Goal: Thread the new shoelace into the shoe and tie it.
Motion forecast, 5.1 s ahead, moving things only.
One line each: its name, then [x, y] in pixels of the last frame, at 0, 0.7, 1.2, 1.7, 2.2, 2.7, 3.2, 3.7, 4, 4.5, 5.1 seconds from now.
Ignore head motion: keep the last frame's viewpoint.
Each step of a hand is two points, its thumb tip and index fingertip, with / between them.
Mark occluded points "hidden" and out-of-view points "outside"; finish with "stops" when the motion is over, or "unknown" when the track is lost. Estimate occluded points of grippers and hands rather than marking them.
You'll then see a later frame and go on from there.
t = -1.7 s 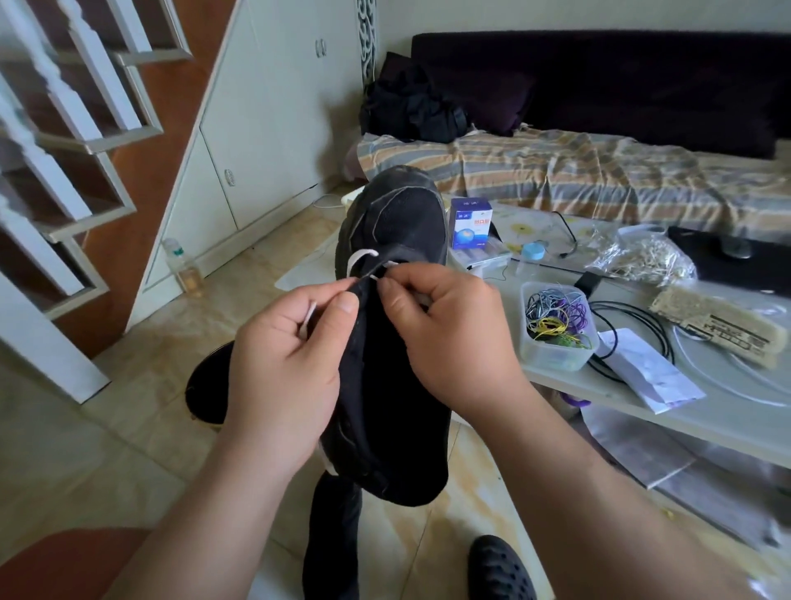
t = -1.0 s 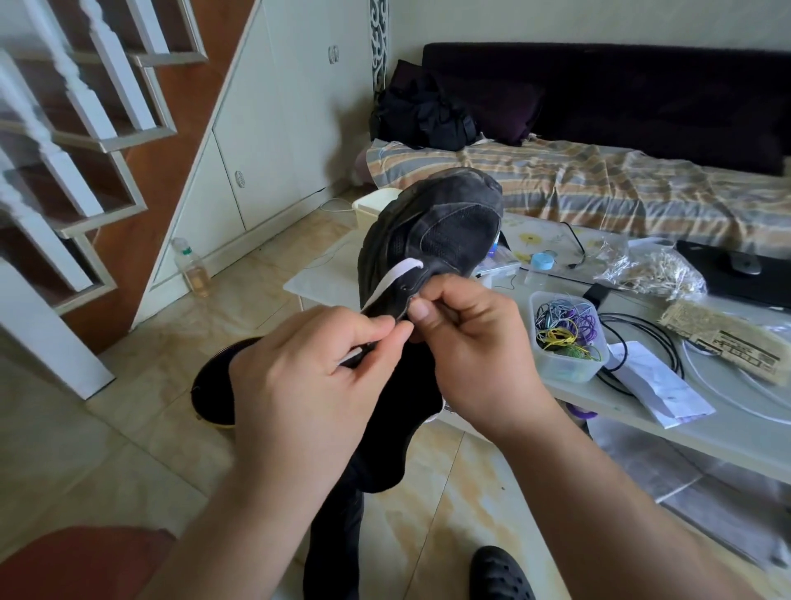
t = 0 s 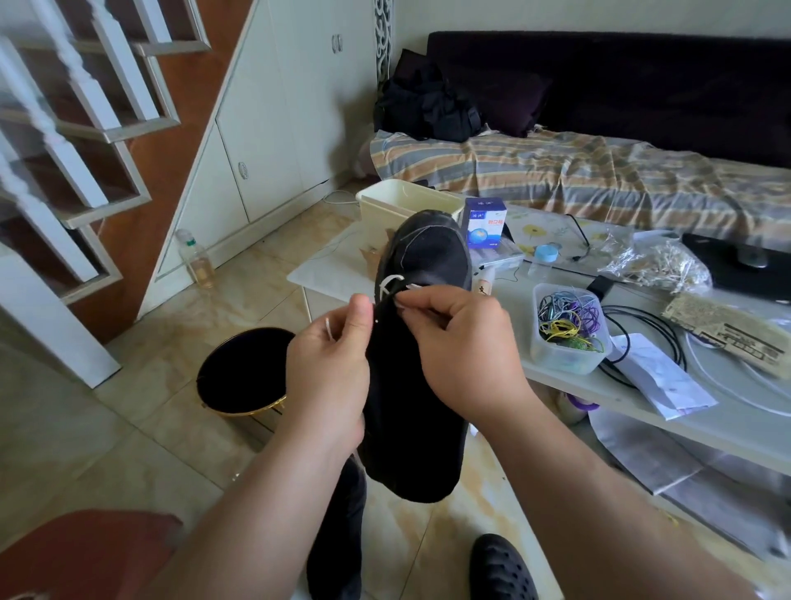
black sneaker: [408, 353] [412, 351] [372, 307] [429, 363] [444, 368] [459, 383] [420, 373] [436, 397] [415, 396] [417, 443] [430, 446]
white shoelace: [393, 288] [401, 300] [358, 271] [374, 330] [394, 341] [398, 351] [379, 348] [380, 344] [342, 341] [364, 384] [369, 400]
left hand: [360, 296]/[379, 316] [385, 304]/[395, 309] [283, 277]/[317, 300] [270, 301]/[293, 309] [370, 356]/[342, 388] [267, 297]/[278, 310] [378, 352]/[363, 357] [338, 321]/[335, 348] [301, 290]/[313, 293] [364, 285]/[359, 301] [373, 303]/[382, 290]
right hand: [406, 308]/[394, 300] [422, 314]/[428, 314] [423, 321]/[446, 327] [466, 331]/[480, 349] [486, 333]/[481, 325] [493, 349]/[488, 346] [465, 344]/[466, 351] [452, 345]/[452, 350] [439, 359]/[429, 359] [415, 378]/[409, 379] [414, 380]/[416, 370]

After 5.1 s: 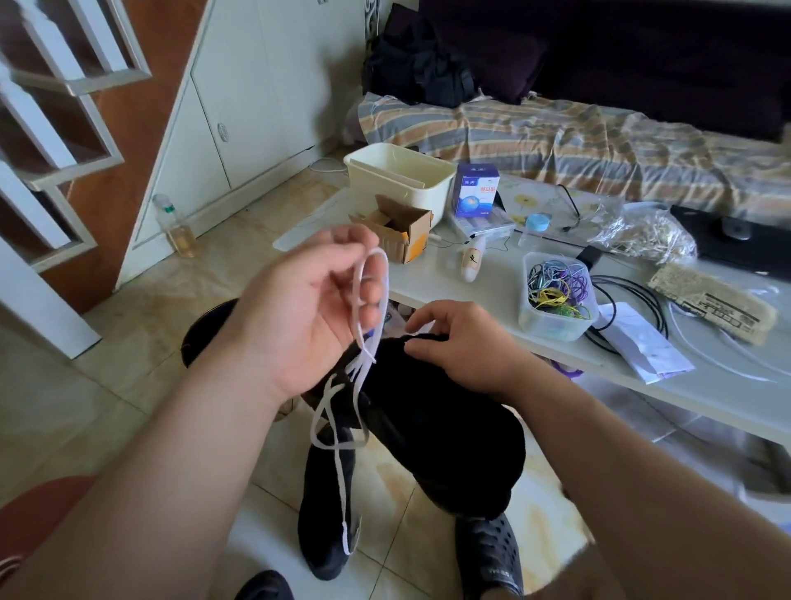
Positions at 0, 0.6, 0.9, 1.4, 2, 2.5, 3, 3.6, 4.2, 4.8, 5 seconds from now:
black sneaker: [420, 408] [411, 399] [417, 396] [418, 403] [407, 387] [396, 380] [377, 369] [378, 332] [385, 342] [375, 326] [322, 314]
white shoelace: [361, 359] [369, 321] [370, 313] [398, 330] [405, 316] [398, 319] [387, 311] [387, 315] [395, 328] [381, 295] [332, 282]
left hand: [365, 261]/[374, 245] [349, 296]/[377, 301] [392, 303]/[370, 323] [397, 325]/[370, 348] [394, 307]/[401, 306] [390, 312]/[382, 321] [386, 313]/[380, 293] [398, 315]/[397, 291] [375, 346]/[403, 306] [332, 295]/[322, 319] [276, 289]/[272, 307]
right hand: [405, 344]/[407, 334] [418, 343]/[408, 340] [424, 336]/[414, 337] [414, 333]/[407, 342] [418, 328]/[407, 335] [418, 328]/[404, 330] [399, 339]/[404, 302] [414, 288]/[412, 300] [408, 338]/[415, 311] [410, 306]/[430, 320] [462, 321]/[473, 340]

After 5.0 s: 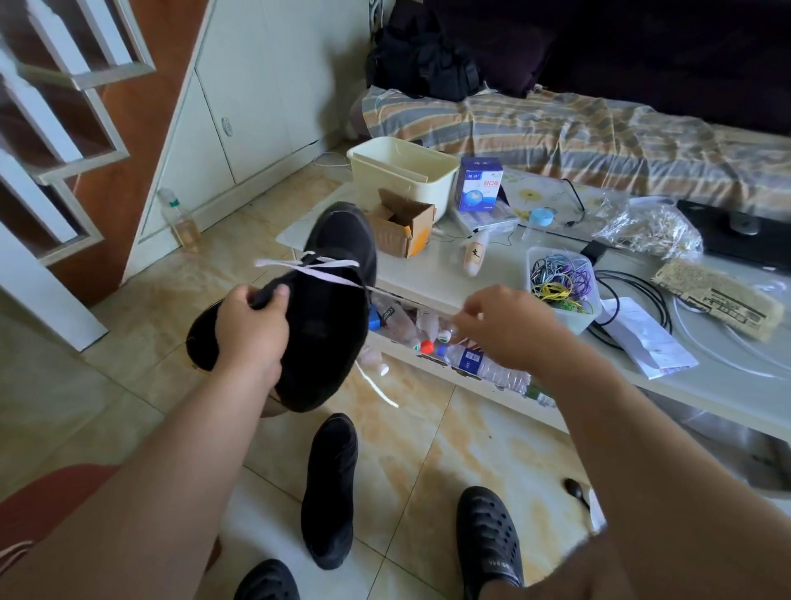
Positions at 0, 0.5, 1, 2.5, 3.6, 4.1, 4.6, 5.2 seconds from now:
black sneaker: [324, 307] [369, 320] [356, 326] [398, 359] [413, 351] [417, 346] [419, 340] [417, 346]
white shoelace: [334, 275] [369, 289] [373, 288] [407, 293] [405, 286] [411, 280] [417, 269] [415, 283]
left hand: [279, 282]/[275, 299] [327, 293]/[319, 316] [311, 288]/[310, 288] [377, 296]/[379, 296] [385, 282]/[396, 286] [404, 298]/[403, 294] [412, 311]/[397, 259] [393, 316]/[371, 267]
right hand: [463, 315]/[475, 334] [428, 302]/[432, 304] [481, 305]/[483, 326] [403, 306]/[422, 298] [414, 290]/[412, 288] [419, 291]/[415, 293] [427, 285]/[425, 255] [415, 287]/[429, 274]

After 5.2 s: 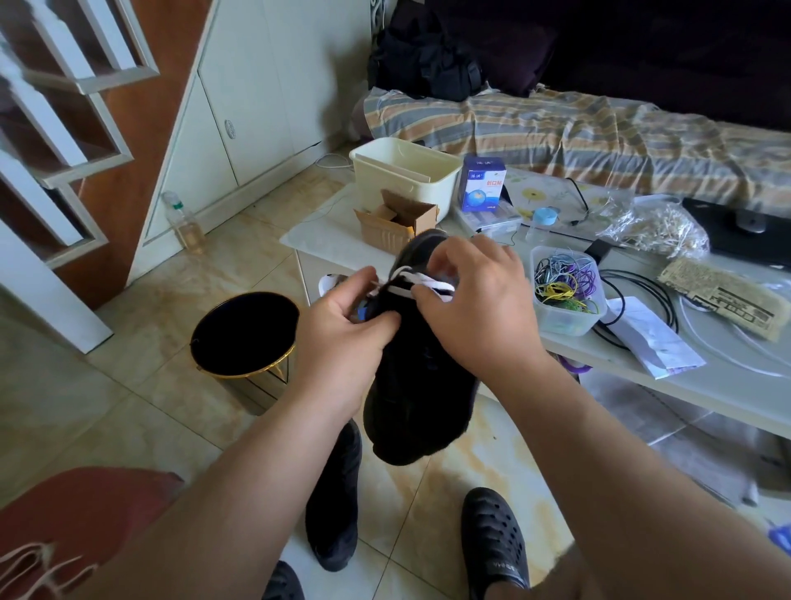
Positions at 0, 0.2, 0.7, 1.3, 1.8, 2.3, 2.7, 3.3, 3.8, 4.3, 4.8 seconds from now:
black sneaker: [420, 346] [396, 305] [455, 315] [436, 302] [416, 336] [405, 347] [412, 363] [390, 352] [384, 339] [387, 344] [401, 349]
white shoelace: [418, 283] [386, 252] [411, 294] [412, 273] [377, 306] [348, 431] [394, 304] [405, 296] [405, 299] [408, 302] [357, 464]
left hand: [397, 317]/[374, 268] [379, 298]/[341, 250] [231, 254]/[223, 245] [392, 307]/[394, 324] [294, 274]/[304, 211] [411, 287]/[418, 233] [383, 310]/[425, 253] [404, 295]/[389, 229] [406, 305]/[409, 234] [407, 307]/[411, 226] [404, 318]/[421, 242]
right hand: [418, 287]/[432, 275] [434, 299]/[452, 292] [491, 276]/[495, 281] [472, 260]/[473, 269] [465, 316]/[448, 302] [439, 288]/[431, 295] [430, 299]/[430, 305] [433, 315]/[421, 297] [431, 305]/[426, 295] [435, 302]/[425, 292] [420, 306]/[415, 297]

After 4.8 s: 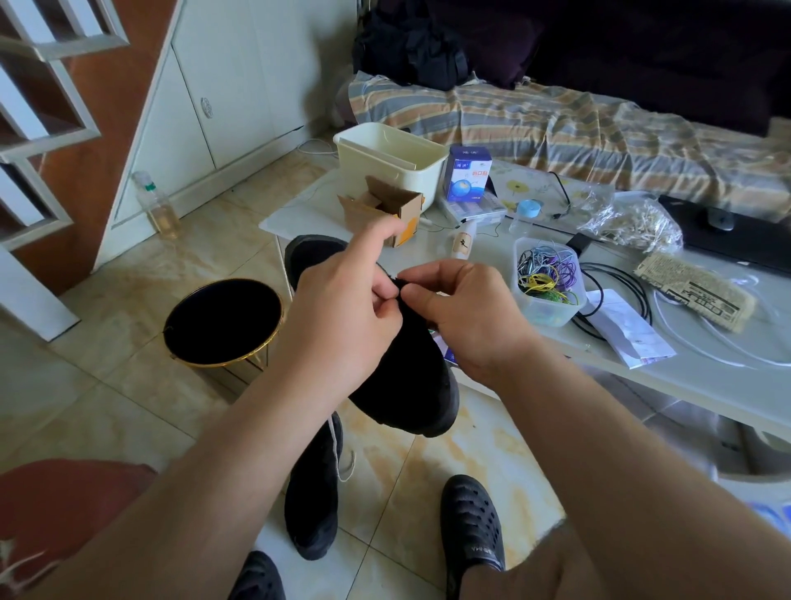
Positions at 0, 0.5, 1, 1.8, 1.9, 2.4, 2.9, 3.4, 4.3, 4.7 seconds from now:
black sneaker: [386, 336] [406, 316] [415, 337] [394, 318] [395, 312] [395, 293] [389, 301] [388, 312] [409, 317] [409, 324]
white shoelace: [340, 452] [385, 253] [384, 275] [366, 243] [367, 241] [384, 241] [374, 227] [331, 393] [415, 260] [408, 269]
left hand: [390, 304]/[408, 226] [396, 301]/[402, 285] [389, 318]/[384, 307] [348, 260]/[387, 229] [349, 254]/[380, 216] [397, 255]/[388, 181] [399, 256]/[389, 185] [388, 253]/[390, 246] [417, 259]/[414, 254] [416, 263]/[414, 271]
right hand: [406, 293]/[400, 284] [446, 272]/[441, 265] [441, 283]/[437, 272] [430, 284]/[429, 265] [429, 284]/[437, 262] [427, 285]/[450, 262] [422, 283]/[439, 267] [426, 290]/[414, 276] [452, 256]/[448, 239] [449, 262]/[449, 235]

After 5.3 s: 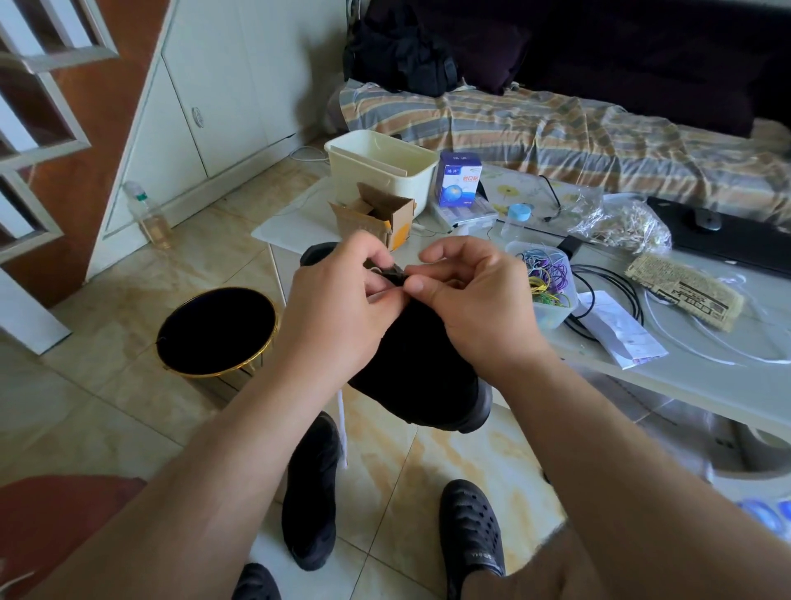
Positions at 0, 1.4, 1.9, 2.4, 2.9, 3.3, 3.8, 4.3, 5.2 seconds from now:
black sneaker: [398, 336] [380, 316] [353, 315] [327, 330] [372, 356] [387, 347] [386, 346] [381, 331] [415, 301]
white shoelace: [386, 272] [374, 270] [364, 274] [346, 286] [357, 300] [372, 289] [390, 277] [396, 277] [390, 274]
left hand: [404, 286]/[395, 269] [343, 292]/[343, 307] [305, 279]/[304, 307] [290, 284]/[283, 302] [341, 290]/[362, 298] [357, 292]/[361, 292] [381, 319]/[380, 286] [351, 300]/[341, 268] [268, 287]/[262, 275]
right hand: [408, 284]/[424, 261] [420, 269]/[421, 280] [466, 251]/[456, 257] [507, 215]/[499, 220] [368, 296]/[363, 290] [386, 291]/[380, 295] [388, 296]/[388, 293] [397, 298]/[417, 261] [463, 268]/[477, 283]

